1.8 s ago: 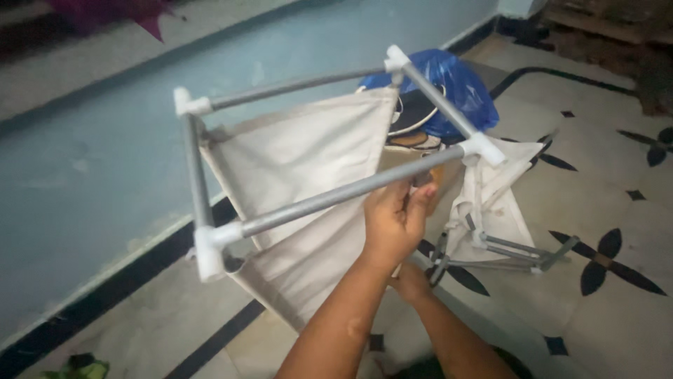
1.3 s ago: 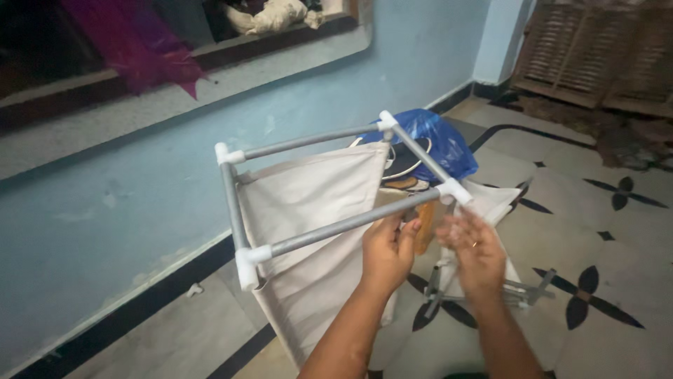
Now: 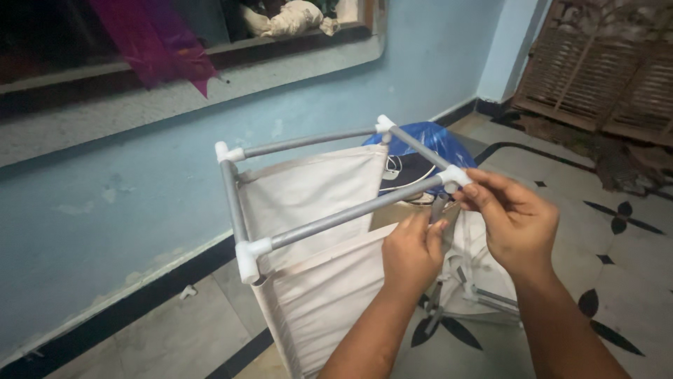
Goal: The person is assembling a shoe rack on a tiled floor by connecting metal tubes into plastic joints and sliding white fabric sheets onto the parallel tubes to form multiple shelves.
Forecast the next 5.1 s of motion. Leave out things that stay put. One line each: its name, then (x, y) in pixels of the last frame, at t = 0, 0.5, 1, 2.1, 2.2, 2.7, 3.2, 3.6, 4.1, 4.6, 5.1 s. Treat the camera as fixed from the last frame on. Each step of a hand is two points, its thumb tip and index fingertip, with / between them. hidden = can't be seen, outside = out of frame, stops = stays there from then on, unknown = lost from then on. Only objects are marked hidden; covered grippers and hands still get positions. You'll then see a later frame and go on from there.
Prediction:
left hand: (441, 223)/(434, 213) (439, 221)/(431, 210) (437, 220)/(428, 209) (441, 217)/(430, 213) (442, 219)/(430, 207) (448, 239)/(450, 209) (423, 207)/(419, 171) (424, 199)/(419, 172) (423, 209)/(423, 172) (423, 204)/(420, 170) (429, 222)/(408, 210)
right hand: (475, 188)/(472, 172) (468, 188)/(467, 171) (462, 192)/(461, 175) (457, 199)/(456, 184) (460, 200)/(459, 186) (471, 205)/(460, 185) (474, 198)/(449, 173) (470, 208)/(450, 178) (425, 225)/(418, 221) (428, 221)/(421, 219) (404, 298)/(407, 280)

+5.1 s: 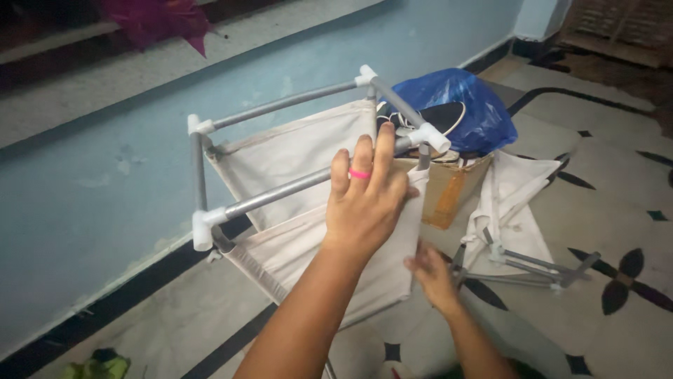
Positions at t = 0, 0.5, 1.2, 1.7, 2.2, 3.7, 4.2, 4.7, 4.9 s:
shoe rack of grey tubes and white fabric shelves: (303, 195) (305, 187) (305, 189) (310, 209) (261, 215) (261, 222) (263, 223) (270, 220) (264, 223)
left hand: (415, 187)/(392, 174) (411, 175)/(399, 172) (413, 173)/(393, 171) (331, 249)/(332, 235) (229, 287)/(186, 222) (204, 270)/(197, 222) (193, 264)/(183, 223) (216, 261)/(195, 218) (248, 272)/(241, 244)
right hand: (407, 262)/(412, 244) (400, 305)/(402, 283) (404, 310)/(410, 285) (412, 271)/(418, 244) (232, 258)/(217, 236) (226, 249)/(224, 242) (226, 254)/(233, 247) (244, 249)/(248, 239) (228, 236)/(219, 218)

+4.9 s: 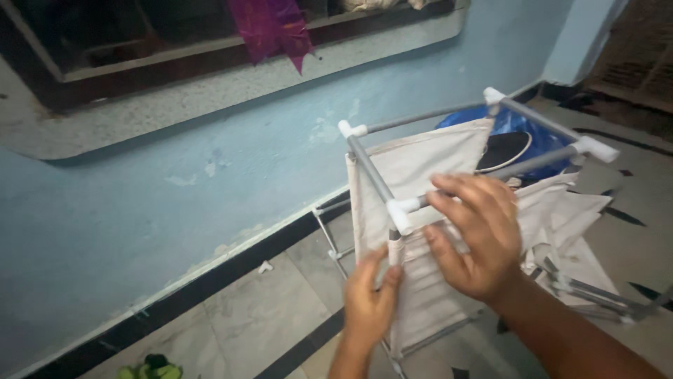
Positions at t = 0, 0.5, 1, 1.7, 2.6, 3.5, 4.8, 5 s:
shoe rack of grey tubes and white fabric shelves: (447, 211) (444, 208) (446, 206) (448, 212) (439, 200) (438, 195) (445, 206) (443, 207)
left hand: (405, 262)/(390, 236) (398, 255)/(404, 242) (400, 249)/(399, 234) (398, 246)/(392, 234) (435, 246)/(448, 239) (438, 249)/(447, 231) (449, 265)/(438, 250) (450, 271)/(437, 252)
right hand: (432, 217)/(435, 198) (401, 227)/(389, 204) (406, 226)/(393, 204) (403, 232)/(390, 206) (452, 234)/(457, 213) (465, 230)/(457, 210) (452, 252)/(452, 231) (450, 248)/(447, 233)

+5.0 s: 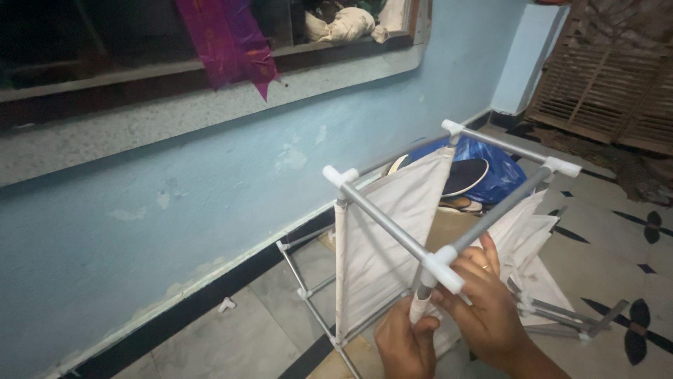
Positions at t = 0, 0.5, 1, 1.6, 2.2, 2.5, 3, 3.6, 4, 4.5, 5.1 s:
shoe rack of grey tubes and white fabric shelves: (424, 248) (422, 248) (422, 251) (418, 250) (435, 252) stops
left hand: (434, 317)/(419, 296) (431, 312)/(417, 298) (427, 311)/(418, 305) (419, 305)/(408, 284) (415, 295)/(408, 282) (412, 294)/(420, 290) (399, 306)/(402, 296) (404, 305)/(405, 298) (404, 313)/(408, 303) (442, 298)/(427, 272) (422, 311)/(421, 311)
right hand: (435, 293)/(431, 277) (437, 291)/(430, 275) (417, 303)/(409, 279) (428, 294)/(431, 277) (438, 283)/(417, 261) (441, 283)/(416, 262) (451, 295)/(426, 266) (450, 298)/(426, 269) (451, 297)/(426, 269) (445, 299)/(423, 267) (444, 299)/(422, 270)

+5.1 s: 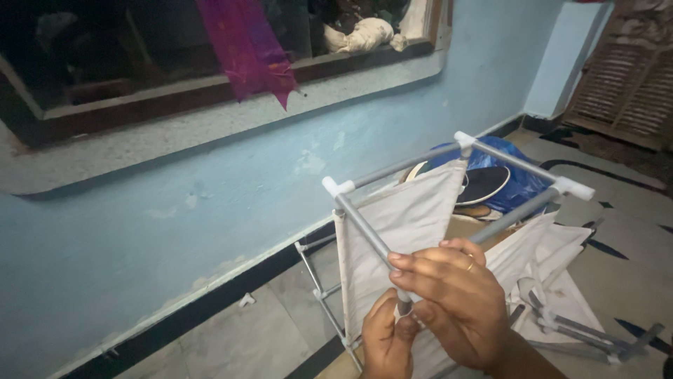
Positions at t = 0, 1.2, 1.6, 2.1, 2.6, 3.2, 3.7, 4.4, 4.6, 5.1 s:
left hand: (408, 315)/(412, 315) (395, 320)/(404, 324) (415, 320)/(415, 311) (408, 307)/(412, 308) (409, 330)/(409, 315) (414, 327)/(414, 319) (410, 318)/(409, 310) (406, 314)/(405, 317) (403, 315)/(404, 318) (406, 321)/(405, 315)
right hand: (417, 303)/(400, 275) (422, 326)/(401, 293) (427, 306)/(410, 283) (431, 300)/(410, 274) (440, 316)/(426, 301) (448, 328)/(425, 296) (446, 319)/(457, 307) (432, 320)/(419, 304) (429, 311)/(423, 307) (433, 308)/(422, 303)

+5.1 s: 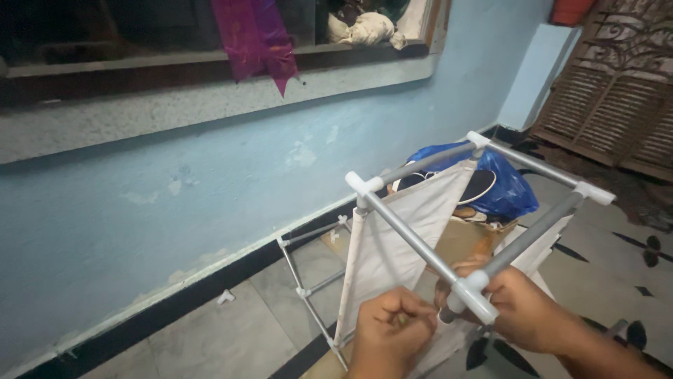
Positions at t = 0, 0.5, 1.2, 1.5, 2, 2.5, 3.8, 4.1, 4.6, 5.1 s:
left hand: (430, 324)/(429, 318) (434, 324)/(433, 318) (449, 322)/(449, 310) (444, 317)/(443, 303) (448, 307)/(432, 302) (445, 312)/(437, 301) (432, 324)/(412, 304) (435, 323)/(423, 310) (426, 313)/(425, 297) (424, 315)/(425, 306)
right hand: (457, 310)/(446, 305) (451, 322)/(445, 315) (467, 302)/(458, 284) (459, 314)/(467, 285) (463, 304)/(468, 286) (459, 312)/(461, 304) (445, 308)/(437, 301) (448, 306)/(439, 294) (466, 309)/(458, 296) (482, 283)/(462, 245)

